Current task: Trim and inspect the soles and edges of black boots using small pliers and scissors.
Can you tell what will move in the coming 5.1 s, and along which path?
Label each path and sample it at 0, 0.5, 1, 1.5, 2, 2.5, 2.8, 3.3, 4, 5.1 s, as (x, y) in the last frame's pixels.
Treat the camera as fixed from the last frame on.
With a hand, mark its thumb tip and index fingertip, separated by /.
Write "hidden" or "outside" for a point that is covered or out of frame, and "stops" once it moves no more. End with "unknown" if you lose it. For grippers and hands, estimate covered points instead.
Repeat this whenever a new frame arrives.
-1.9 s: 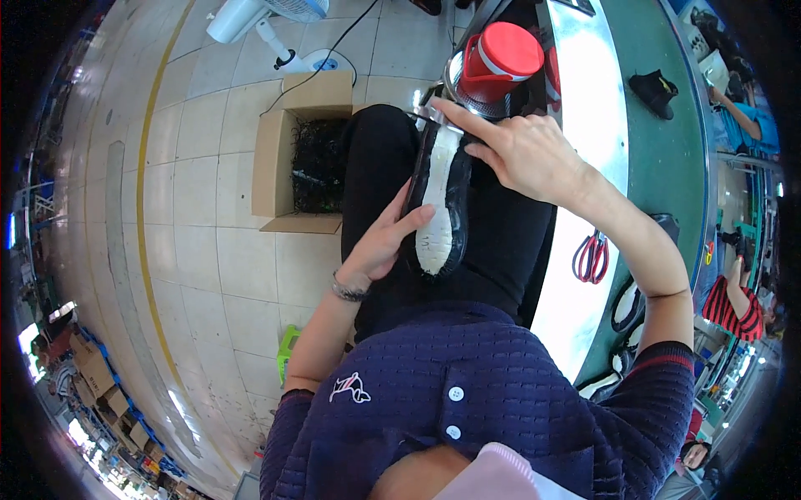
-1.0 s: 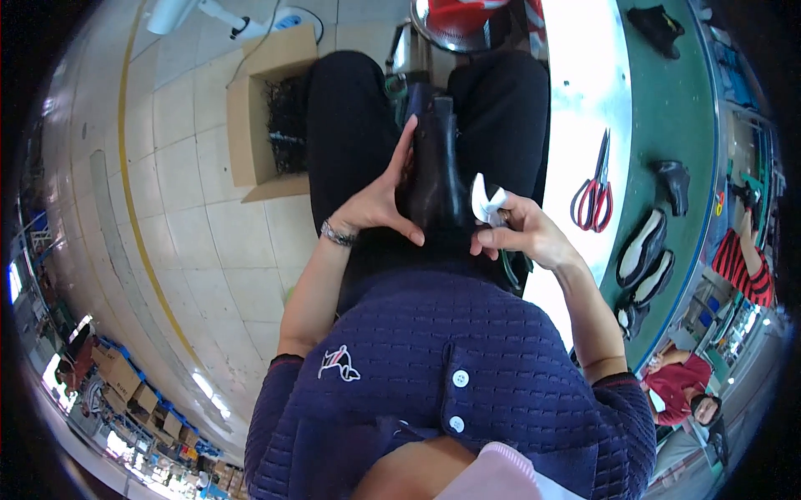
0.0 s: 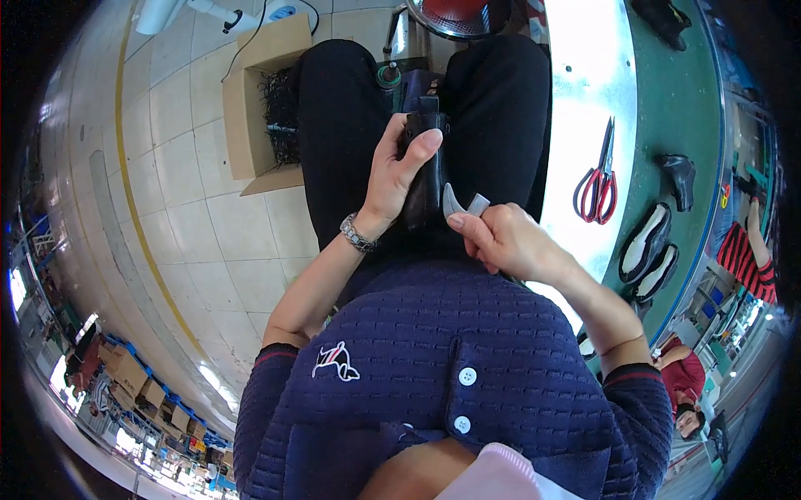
black ankle boot with white underside: (427, 169) (435, 180) (429, 167) (436, 144) (400, 144) (585, 75) (684, 76) stops
black ankle boot with white underside: (661, 21) (661, 21) (661, 21) (661, 21) (661, 21) (661, 21) (661, 21) (664, 23) (688, 92) (360, 139)
green-handled pliers: (476, 217) (490, 226) (475, 225) (558, 150) (580, 162) (580, 162) (580, 162) (580, 162) (580, 162) (571, 150)
left hand: (438, 136)/(432, 134) (454, 151)/(442, 143) (440, 125)/(436, 127) (452, 136)/(427, 108) (301, 78)/(401, 48) (316, 77)/(294, 60) (321, 105)/(295, 93) (321, 101)/(294, 92) (480, 100)/(462, 18) (338, 127)/(343, 119)
right hand: (449, 220)/(482, 262) (462, 220)/(504, 260) (453, 226)/(487, 262) (553, 162)/(563, 156) (481, 229)/(472, 149) (621, 126)/(630, 110) (684, 85)/(693, 97) (644, 5)/(657, 9) unknown

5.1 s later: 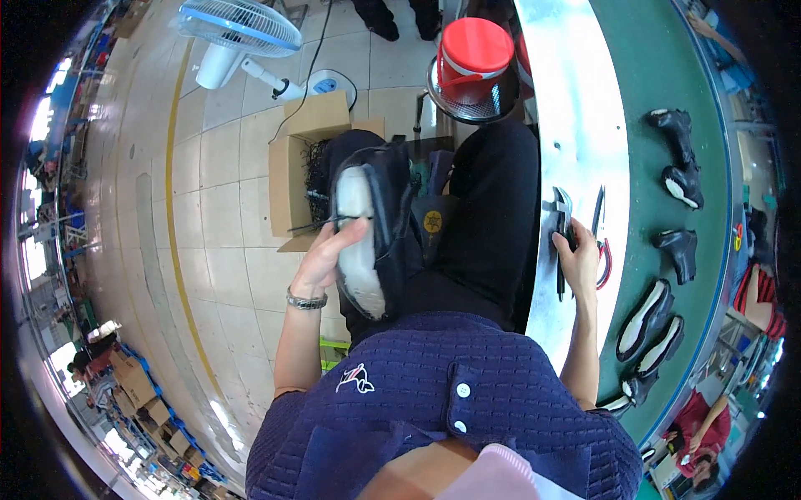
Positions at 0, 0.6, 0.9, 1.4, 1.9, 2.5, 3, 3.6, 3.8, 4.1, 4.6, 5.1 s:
black ankle boot with white underside: (373, 231) (408, 216) (411, 215) (419, 213) (420, 212) (414, 212) (410, 210) stops
green-handled pliers: (563, 235) (446, 197) (439, 179) (447, 171) (404, 132) (392, 111) (559, 163) (565, 178) stops
red-handled scissors: (601, 242) (601, 242) (601, 242) (601, 242) (601, 242) (601, 242) (601, 242) (588, 249) (570, 243) (452, 256) (438, 254) (447, 256)
left hand: (355, 222)/(362, 212) (397, 169)/(376, 142) (381, 158)/(380, 140) (382, 164)/(388, 141) (385, 168)/(390, 142) (379, 167)/(383, 144) (373, 156)/(376, 135) (368, 158)/(358, 133) (384, 180)/(362, 141) (379, 185)/(375, 158) (383, 185)/(380, 164) (257, 196)/(266, 184)
right hand: (558, 237)/(567, 222) (449, 213)/(441, 171) (432, 184)/(433, 148) (448, 186)/(445, 139) (435, 157)/(414, 95) (415, 144)/(388, 78) (546, 178)/(571, 149) (581, 264)/(594, 264) (565, 260)/(564, 250) (494, 287)/(461, 290) (449, 257)/(460, 299) (451, 265)/(447, 290)

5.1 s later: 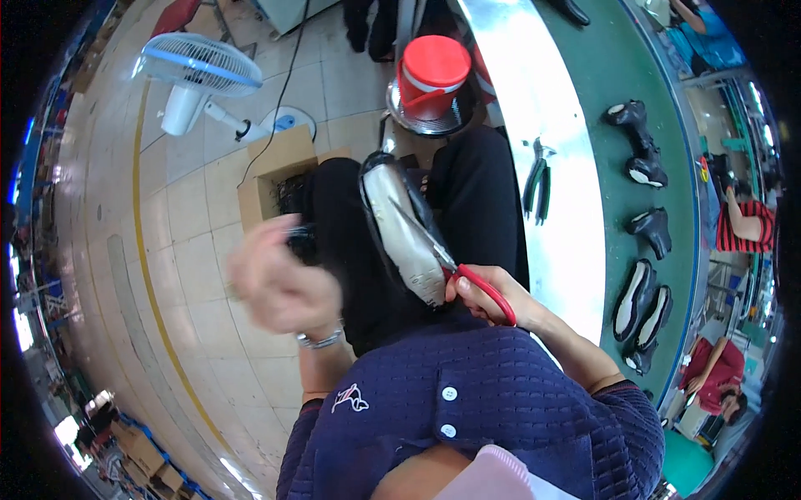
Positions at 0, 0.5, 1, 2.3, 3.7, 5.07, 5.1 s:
black ankle boot with white underside: (403, 231) (403, 231) (450, 174) (443, 168) (439, 158) stops
green-handled pliers: (538, 177) (538, 177) (545, 158) (498, 167) (520, 123) (459, 125) (456, 122)
red-handled scissors: (456, 267) (579, 215) (570, 211) stops
left hand: (271, 236)/(278, 223) (283, 213)/(261, 195) (474, 181)/(463, 146) (461, 199)/(457, 142) (467, 180)/(457, 138) stops
right hand: (458, 275)/(456, 301) (571, 227)/(588, 224) (529, 166)/(549, 156) (498, 203)/(500, 159) (511, 147)/(515, 108) (490, 159)/(468, 102) (490, 158)/(467, 100)

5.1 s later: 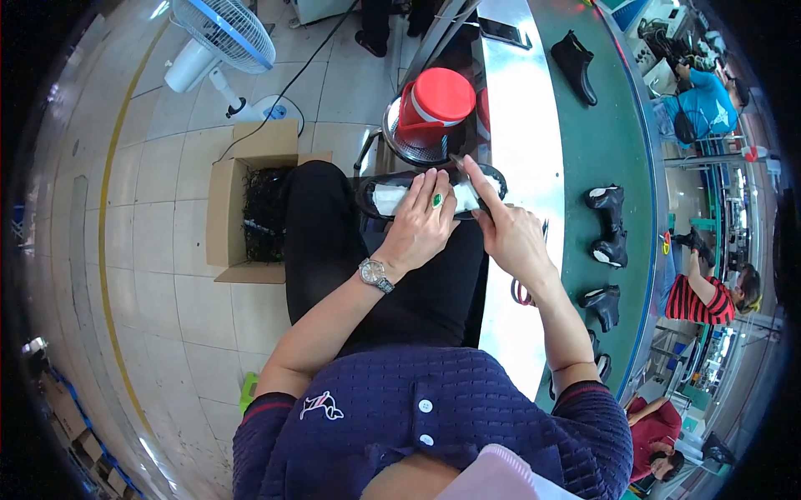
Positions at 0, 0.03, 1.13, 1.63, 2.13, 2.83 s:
black ankle boot with white underside: (432, 195) (430, 195) (429, 185) (433, 180) (428, 177) (391, 230)
green-handled pliers: (468, 181) (468, 178) (439, 170) (420, 160) (420, 163) (457, 225)
left hand: (451, 222)/(451, 187) (450, 222)/(450, 187) (422, 210)/(426, 180) (393, 207)/(393, 165) (392, 205)/(393, 168) (391, 254)/(342, 190)
right hand: (479, 213)/(478, 158) (479, 213)/(478, 157) (460, 208)/(448, 151) (439, 203)/(435, 145) (426, 200)/(426, 136) (455, 241)/(449, 188)

